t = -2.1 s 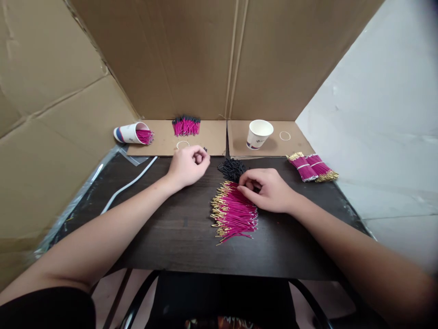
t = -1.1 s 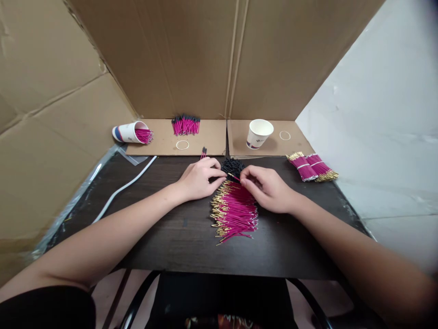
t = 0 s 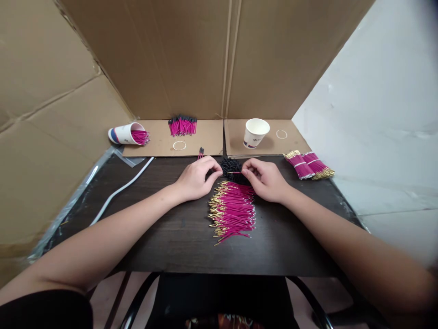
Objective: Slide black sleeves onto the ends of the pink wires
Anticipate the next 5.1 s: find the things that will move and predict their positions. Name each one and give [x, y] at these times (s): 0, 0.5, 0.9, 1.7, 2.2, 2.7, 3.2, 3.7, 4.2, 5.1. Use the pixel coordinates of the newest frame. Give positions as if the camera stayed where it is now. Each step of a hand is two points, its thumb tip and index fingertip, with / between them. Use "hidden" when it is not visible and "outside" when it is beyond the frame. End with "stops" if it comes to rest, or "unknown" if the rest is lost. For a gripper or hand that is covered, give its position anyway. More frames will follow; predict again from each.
pink wire: [235, 173] [235, 173] [234, 173] [234, 173] [234, 174] [233, 176] [233, 177] [232, 169] [222, 169] [193, 158]
left hand: [219, 173]/[219, 175] [220, 173]/[219, 176] [222, 174]/[222, 177] [228, 177]/[226, 176] [227, 176]/[227, 175] [228, 178]/[229, 177] [228, 179]/[229, 178] [231, 181]/[227, 170] [222, 164]/[219, 168] [198, 153]/[193, 156]
right hand: [242, 171]/[244, 175] [241, 172]/[244, 176] [242, 172]/[244, 176] [242, 173]/[244, 176] [242, 173]/[244, 176] [241, 174]/[242, 178] [240, 175]/[240, 179] [239, 172]/[238, 177] [234, 179]/[232, 183] [238, 177]/[237, 182]

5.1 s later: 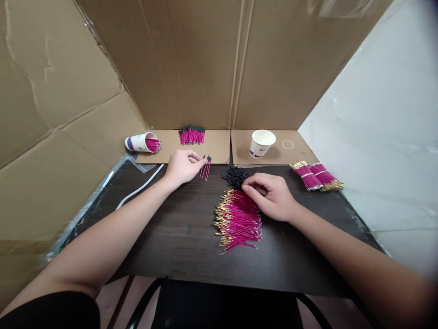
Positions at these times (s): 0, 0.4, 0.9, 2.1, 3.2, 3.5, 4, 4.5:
left hand: [207, 161]/[202, 163] [224, 177]/[224, 178] [229, 185]/[232, 183] [229, 186]/[234, 184] [236, 185]/[236, 184] [236, 186]/[236, 185] stops
right hand: [245, 186]/[244, 191] [244, 196]/[243, 198] [241, 203]/[238, 204] [247, 202]/[246, 204] [247, 184]/[245, 186] [246, 185]/[244, 187] stops

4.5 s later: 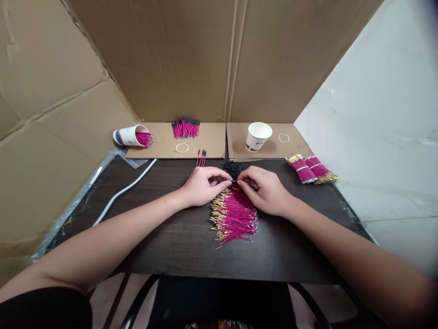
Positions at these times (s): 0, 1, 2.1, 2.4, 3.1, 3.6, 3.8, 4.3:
pink wire: [235, 181] [235, 181] [233, 177] [236, 169] [193, 152] [193, 161] hidden hidden
left hand: [232, 183]/[232, 183] [232, 184]/[232, 183] [227, 180]/[225, 177] [233, 177]/[232, 171] [197, 148]/[194, 152] [198, 157]/[190, 166] [205, 162]/[194, 166] [203, 167]/[196, 169]
right hand: [241, 181]/[239, 184] [239, 183]/[238, 185] [243, 180]/[242, 181] [240, 171]/[240, 175] [237, 180]/[237, 180] [237, 182]/[236, 183] [236, 183]/[236, 184] [237, 184]/[237, 188]

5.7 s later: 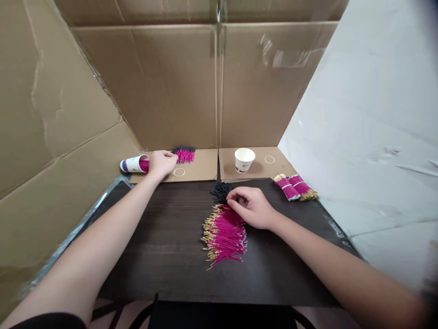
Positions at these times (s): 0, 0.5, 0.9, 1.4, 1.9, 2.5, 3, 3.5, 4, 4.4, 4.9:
pink wire: hidden hidden hidden [227, 205] [229, 192] [227, 192] [227, 194] stops
left hand: [175, 159]/[176, 160] [216, 195]/[215, 197] [217, 203]/[217, 204] [221, 205]/[224, 207] [218, 195]/[217, 197] [221, 194]/[221, 191] [221, 196]/[222, 194] stops
right hand: [230, 201]/[229, 204] [231, 214]/[229, 215] [231, 214]/[231, 217] [232, 215]/[233, 218] [237, 195]/[238, 198] [236, 192]/[237, 195] [235, 195]/[236, 198] [234, 194]/[234, 198] stops

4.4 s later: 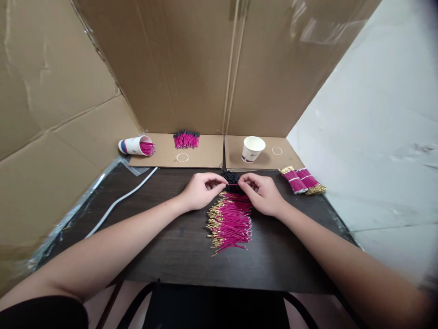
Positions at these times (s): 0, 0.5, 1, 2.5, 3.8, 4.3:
pink wire: [233, 184] [232, 185] [232, 185] [232, 185] [171, 137] hidden
left hand: [226, 186]/[228, 184] [227, 186]/[228, 185] [227, 185]/[228, 184] [227, 186]/[227, 182] [177, 134]/[170, 139] [169, 121]/[175, 134]
right hand: [239, 182]/[239, 187] [238, 183]/[238, 188] [238, 185]/[238, 189] [238, 184]/[239, 190] [236, 188]/[234, 184] [234, 201]/[233, 201]

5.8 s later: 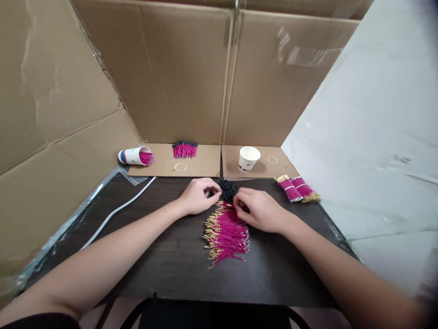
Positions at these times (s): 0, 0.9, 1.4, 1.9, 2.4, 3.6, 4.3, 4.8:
pink wire: hidden [233, 191] [233, 191] [232, 193] [231, 193] [234, 187] [228, 185] [174, 150]
left hand: [220, 195]/[221, 195] [226, 192]/[222, 191] [225, 192]/[223, 191] [228, 194]/[226, 194] [229, 195]/[228, 194] [234, 191]/[232, 186] [235, 190]/[229, 191] [178, 147]/[172, 151]
right hand: [239, 208]/[238, 210] [241, 191]/[239, 193] [240, 191]/[238, 194] [238, 193]/[236, 194] [237, 194]/[234, 194] [236, 186]/[236, 191] [229, 195]/[230, 201] [232, 196]/[233, 195]

